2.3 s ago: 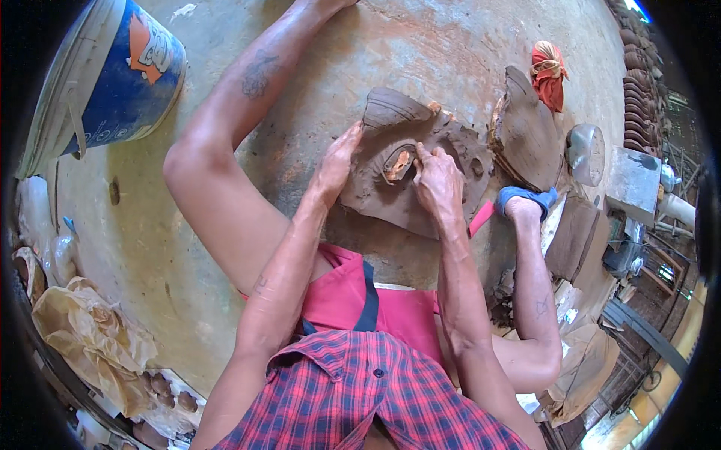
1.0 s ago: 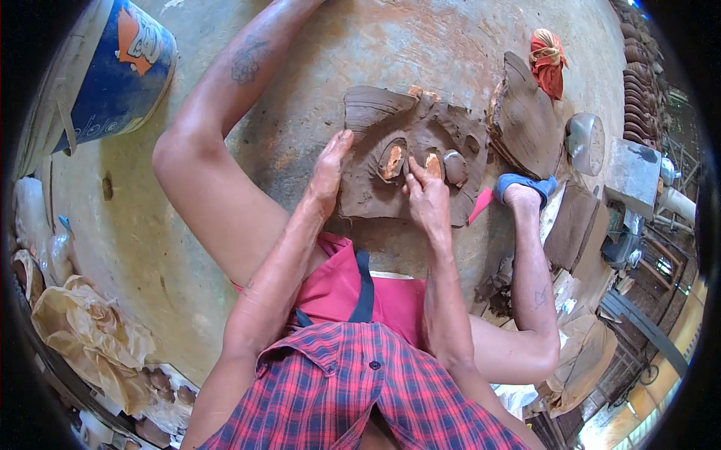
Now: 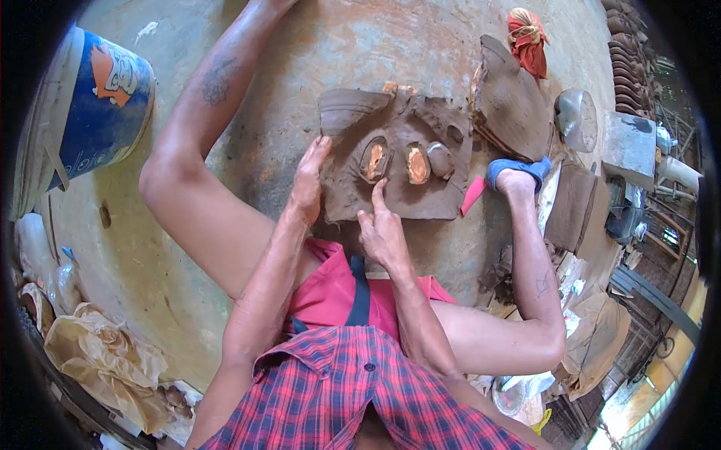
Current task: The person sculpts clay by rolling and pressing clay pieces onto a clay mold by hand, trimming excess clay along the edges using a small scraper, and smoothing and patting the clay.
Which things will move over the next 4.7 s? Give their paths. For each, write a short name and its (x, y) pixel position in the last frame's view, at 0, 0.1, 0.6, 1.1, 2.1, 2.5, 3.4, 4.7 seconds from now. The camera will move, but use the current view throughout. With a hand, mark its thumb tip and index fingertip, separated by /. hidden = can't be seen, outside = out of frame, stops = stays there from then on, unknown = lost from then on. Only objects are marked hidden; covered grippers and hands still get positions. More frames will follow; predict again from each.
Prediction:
right hand: (368, 206)/(382, 178) (379, 194)/(389, 166) (381, 199)/(397, 157) (364, 222)/(395, 183) (369, 170)/(377, 131) (383, 210)/(356, 162) (366, 199)/(394, 120) (351, 158)/(398, 115)

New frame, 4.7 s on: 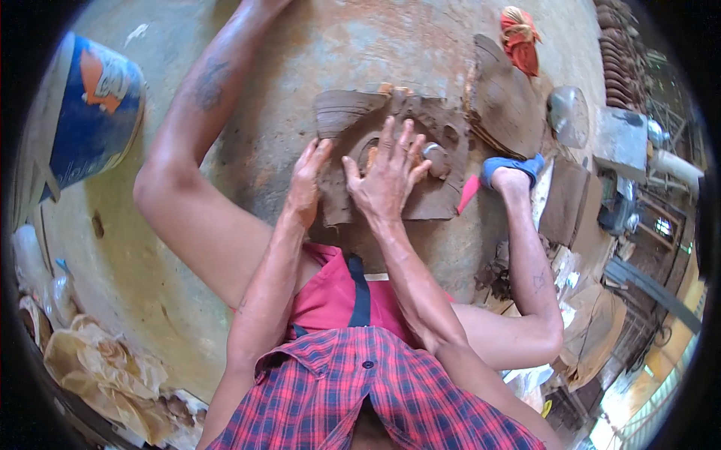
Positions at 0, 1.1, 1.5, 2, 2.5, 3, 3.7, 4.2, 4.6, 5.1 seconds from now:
small piece of clay: hidden hidden (455, 139) (496, 159) (556, 269) (551, 280) (548, 247) hidden hidden hidden
left hand: (320, 142)/(320, 137) (324, 135)/(299, 108) (342, 139)/(322, 105) (337, 143)/(332, 113) (374, 117)/(373, 85) (347, 110)/(343, 81) (444, 152)/(455, 133) (503, 202)/(505, 178) (513, 176)/(500, 115) (511, 163)/(499, 110)
right hand: (347, 161)/(394, 118) (451, 138)/(463, 119) (435, 144)/(447, 132) (494, 167)/(507, 162) (555, 266)/(563, 270) (551, 279)/(555, 280) (539, 238)/(546, 230) (522, 237)/(533, 164) (532, 224)/(530, 148) (517, 264)/(549, 149)

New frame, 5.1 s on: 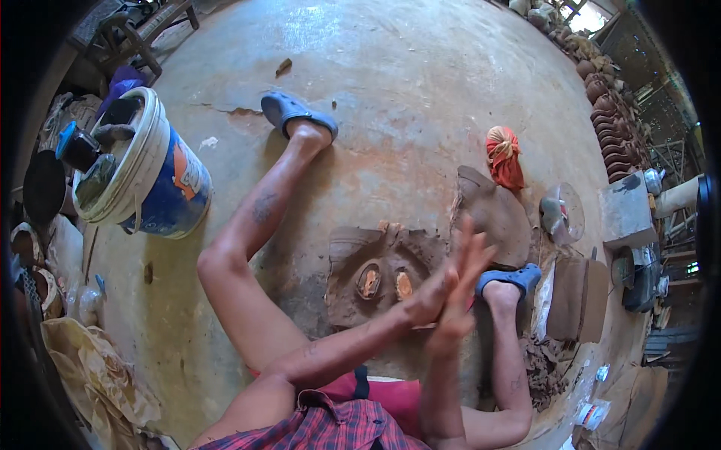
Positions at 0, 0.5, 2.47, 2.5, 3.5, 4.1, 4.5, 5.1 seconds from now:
small piece of clay: hidden (437, 295) (408, 298) (405, 301) (394, 303) (395, 300) (392, 293) (393, 285)
left hand: (452, 264)/(465, 229) (445, 278)/(475, 235) (394, 290)/(391, 282) (392, 296)/(389, 287) (385, 303)/(379, 294) (385, 293)/(382, 282) (385, 285)/(384, 275) (386, 275)/(390, 266)
right hand: (446, 330)/(484, 246) (462, 266)/(488, 242) (421, 303)/(427, 289) (417, 306)/(423, 294) (407, 310)/(419, 269) (401, 307)/(425, 283) (399, 300)/(424, 278) (400, 295)/(424, 275)

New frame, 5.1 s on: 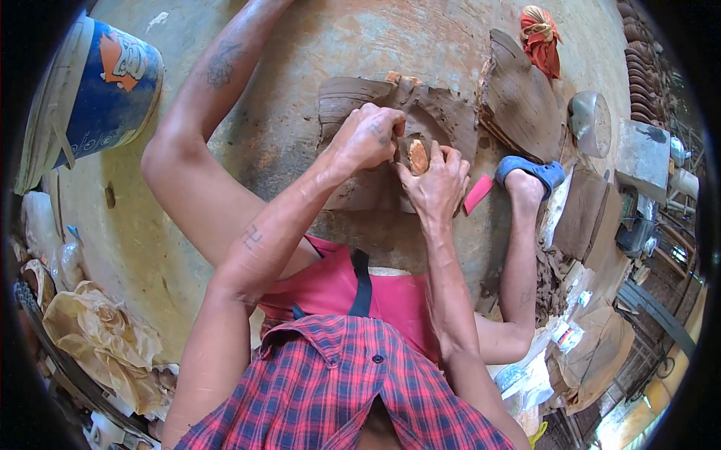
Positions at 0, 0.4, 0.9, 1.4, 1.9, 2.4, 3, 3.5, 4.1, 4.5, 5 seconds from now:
small piece of clay: (398, 155) (400, 150) (400, 146) (402, 138) (404, 138) (404, 132) (408, 132) (413, 127) (427, 132) (428, 136) (414, 134)
left hand: (390, 142)/(395, 131) (391, 136)/(399, 125) (394, 132)/(402, 121) (391, 124)/(404, 113) (390, 150)/(390, 107) (418, 191)/(384, 140) (420, 184)/(386, 131) (417, 173)/(400, 126) (413, 170)/(417, 128) (404, 161)/(423, 122) (328, 94)/(311, 76)
right hand: (404, 168)/(436, 147) (404, 166)/(435, 147) (404, 159)/(433, 148) (405, 147)/(435, 144) (406, 113)/(406, 94) (407, 111)/(409, 97) (418, 114)/(421, 105) (427, 121)/(428, 115) (435, 139)/(432, 129) (438, 141)/(432, 127) (444, 154)/(430, 132)

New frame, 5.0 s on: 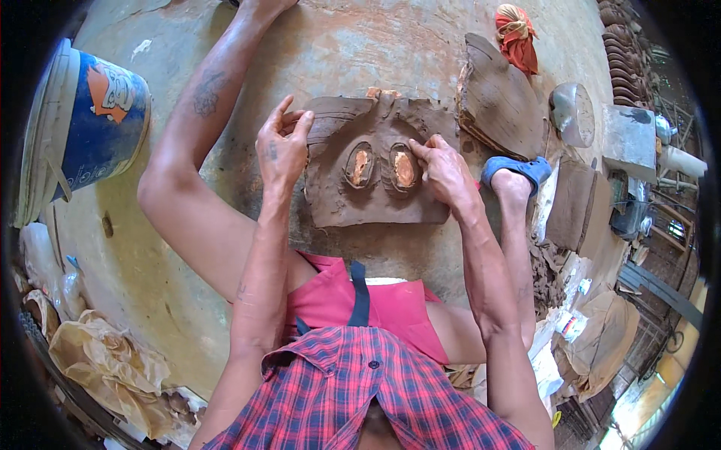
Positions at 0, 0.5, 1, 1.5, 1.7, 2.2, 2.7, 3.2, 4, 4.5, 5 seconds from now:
left hand: (312, 114)/(295, 98) (284, 114)/(295, 107) (289, 115)/(296, 108) (297, 109)/(311, 104) (297, 108)/(307, 102) (297, 107)/(308, 104) (293, 110)/(306, 107) (291, 110)/(305, 106) (296, 109)/(310, 103) stops
right hand: (429, 163)/(415, 143) (432, 174)/(421, 154) (428, 178)/(422, 160) (428, 182)/(424, 173) (423, 183)/(423, 180) (417, 193)/(423, 181) (406, 203)/(415, 192) (402, 202)/(437, 136) (401, 197)/(426, 141) (401, 182)/(414, 137) (398, 203)/(423, 159)

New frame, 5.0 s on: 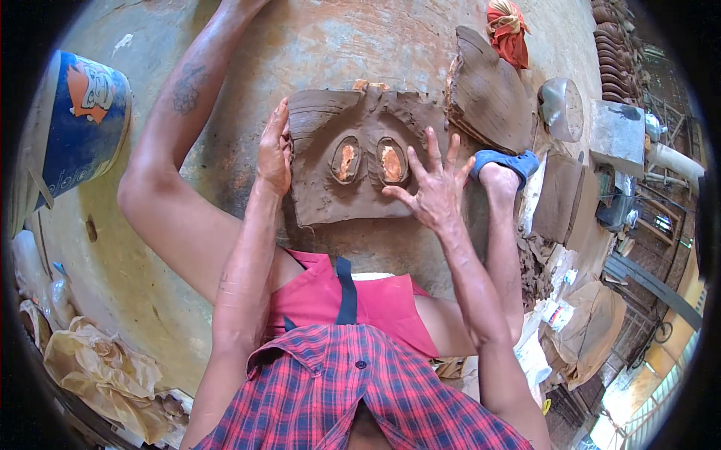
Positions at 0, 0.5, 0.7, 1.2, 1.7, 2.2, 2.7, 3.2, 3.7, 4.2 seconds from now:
right hand: (385, 197)/(410, 152) (422, 175)/(425, 145) (420, 195)/(419, 158) (376, 220)/(418, 190) (388, 156)/(397, 129) (389, 177)/(378, 134) (394, 184)/(376, 140) (409, 199)/(388, 160) (383, 178)/(375, 140) (404, 207)/(393, 167)

